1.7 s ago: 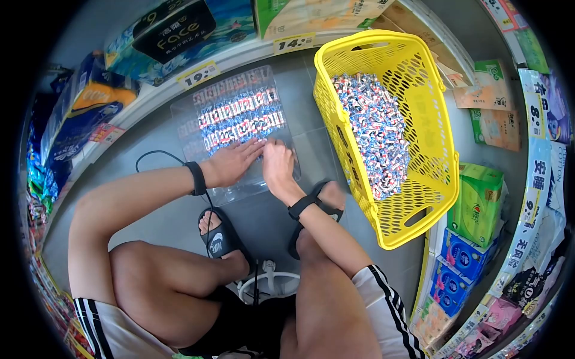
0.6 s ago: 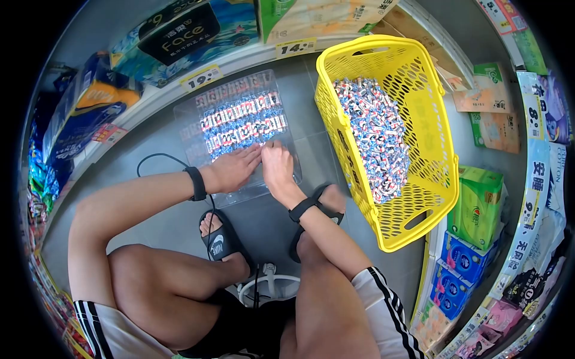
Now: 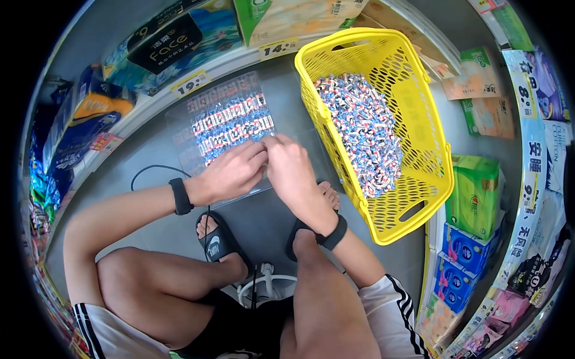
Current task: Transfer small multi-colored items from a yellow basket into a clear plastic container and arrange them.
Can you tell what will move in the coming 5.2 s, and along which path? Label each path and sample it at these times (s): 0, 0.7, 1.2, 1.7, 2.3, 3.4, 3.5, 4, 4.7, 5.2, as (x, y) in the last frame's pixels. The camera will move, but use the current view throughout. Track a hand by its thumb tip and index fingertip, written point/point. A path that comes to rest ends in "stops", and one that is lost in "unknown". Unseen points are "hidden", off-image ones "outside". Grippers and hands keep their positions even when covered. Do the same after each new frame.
small blue, white and red wrapped candy: hidden hidden hidden hidden (381, 132) (385, 129) (381, 129) (319, 132) (249, 146) (255, 143)
left hand: (260, 170)/(263, 157) (384, 156)/(381, 149) (378, 131)/(376, 131) (372, 124)/(372, 117) (369, 127)/(371, 125) (366, 120)/(382, 118) (362, 121)/(379, 118) (312, 135)/(315, 122) (246, 154)/(250, 141) (230, 159)/(250, 136)
right hand: (273, 156)/(270, 147) (407, 145)/(403, 139) (396, 140)/(394, 130) (379, 141)/(386, 119) (377, 139)/(380, 131) (380, 131)/(382, 125) (380, 131)/(383, 126) (325, 140)/(329, 131) (253, 152)/(255, 152) (261, 148)/(262, 146)

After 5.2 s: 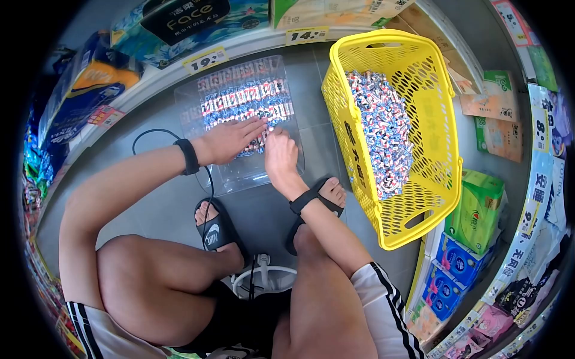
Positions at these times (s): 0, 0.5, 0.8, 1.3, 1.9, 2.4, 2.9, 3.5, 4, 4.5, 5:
left hand: (240, 145)/(265, 123) (243, 145)/(272, 127) (242, 149)/(269, 130) (241, 148)/(269, 132) (241, 146)/(270, 134) (242, 148)/(271, 133) (245, 149)/(271, 134) (265, 155)/(269, 151) (361, 171)/(385, 161) (383, 156)/(386, 149) (375, 148)/(368, 141)
right hand: (274, 137)/(275, 134) (275, 140)/(276, 138) (272, 148)/(276, 142) (273, 160)/(277, 137) (273, 158)/(273, 148) (272, 159)/(273, 147) (271, 157)/(273, 145) (279, 168)/(282, 159) (384, 186)/(390, 176) (410, 154)/(413, 147) (381, 148)/(383, 135)

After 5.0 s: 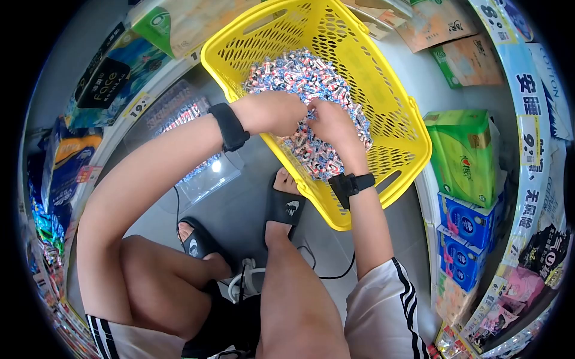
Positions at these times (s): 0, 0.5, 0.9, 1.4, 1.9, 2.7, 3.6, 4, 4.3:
small blue, white and red wrapped candy: hidden hidden hidden (313, 115) (318, 111) (269, 127) (196, 151) (203, 148) (209, 145)
left hand: (291, 124)/(285, 120) (301, 119)/(302, 117) (303, 114)/(305, 113) (295, 120)/(301, 111) (303, 106)/(310, 102) (256, 129)/(257, 117) (188, 160)/(191, 155) (188, 157)/(196, 137) (189, 167)/(202, 140)
right hand: (312, 121)/(311, 107) (308, 122)/(310, 110) (308, 119)/(312, 116) (315, 119)/(318, 115) (317, 126)/(322, 105) (275, 135)/(278, 123) (206, 167)/(204, 161) (209, 154)/(210, 152) (214, 150)/(217, 149)

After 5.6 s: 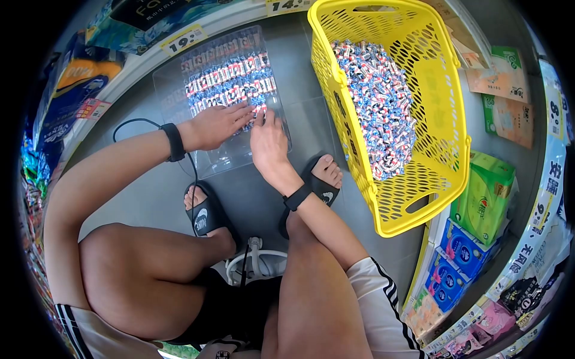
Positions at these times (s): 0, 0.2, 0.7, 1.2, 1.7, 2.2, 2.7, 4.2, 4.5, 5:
left hand: (221, 130)/(251, 110) (224, 130)/(253, 111) (221, 133)/(252, 115) (221, 136)/(259, 109) (236, 127)/(267, 109) (237, 126)/(265, 108) (234, 125)/(263, 110) (374, 144)/(385, 136) (375, 126)/(377, 107) (380, 123)/(372, 114)
right hand: (260, 124)/(267, 109) (260, 125)/(267, 110) (258, 126)/(264, 113) (259, 142)/(269, 115) (258, 149)/(269, 121) (254, 145)/(267, 119) (253, 145)/(265, 123) (409, 147)/(411, 139) (427, 139)/(425, 128) (395, 124)/(388, 103)

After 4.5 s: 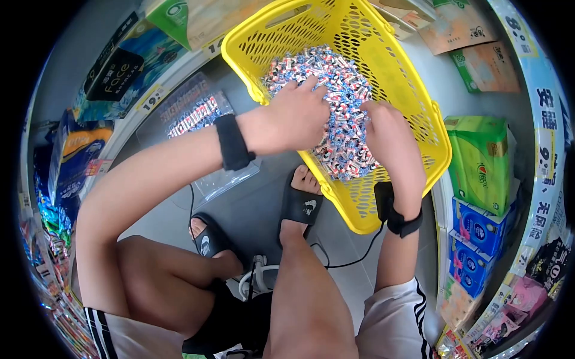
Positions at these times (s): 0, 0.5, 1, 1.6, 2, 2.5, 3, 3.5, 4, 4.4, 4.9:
small blue, white and red wrapped candy: hidden hidden hidden hidden (369, 114) (344, 113) (268, 136) (211, 152) (213, 145) (220, 142) (228, 140)
left hand: (317, 127)/(314, 107) (334, 121)/(327, 115) (340, 120)/(335, 117) (341, 118)/(345, 117) (346, 116)/(352, 113) (319, 105)/(335, 100) (261, 132)/(263, 122) (207, 151)/(211, 141) (200, 155)/(208, 136) (204, 165)/(218, 144) (207, 169)/(223, 151)
right hand: (375, 121)/(371, 110) (353, 116)/(342, 98) (349, 116)/(346, 104) (350, 123)/(356, 112) (364, 121)/(369, 111) (348, 121)/(351, 113) (281, 140)/(285, 131) (222, 154)/(227, 150) (225, 151)/(225, 151) (230, 146)/(235, 149) (235, 149)/(241, 136)

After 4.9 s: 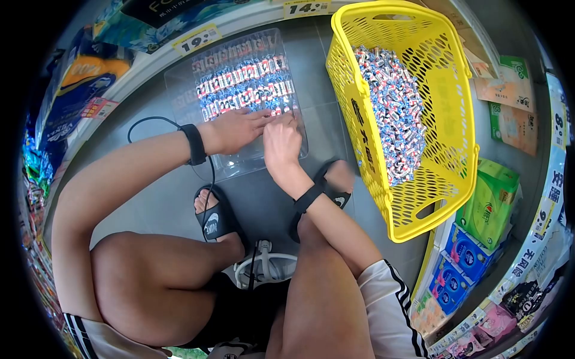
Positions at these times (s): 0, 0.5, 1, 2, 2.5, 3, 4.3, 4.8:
left hand: (241, 139)/(264, 123) (244, 139)/(268, 122) (243, 141)/(262, 126) (251, 142)/(272, 117) (309, 145)/(329, 134) (388, 145)/(404, 137) (382, 105)/(378, 102) (383, 103)/(385, 105)
right hand: (278, 124)/(288, 113) (276, 126)/(287, 118) (273, 127)/(283, 115) (280, 143)/(283, 136) (356, 152)/(357, 147) (423, 139)/(423, 137) (391, 113)/(391, 98) (383, 114)/(386, 109)

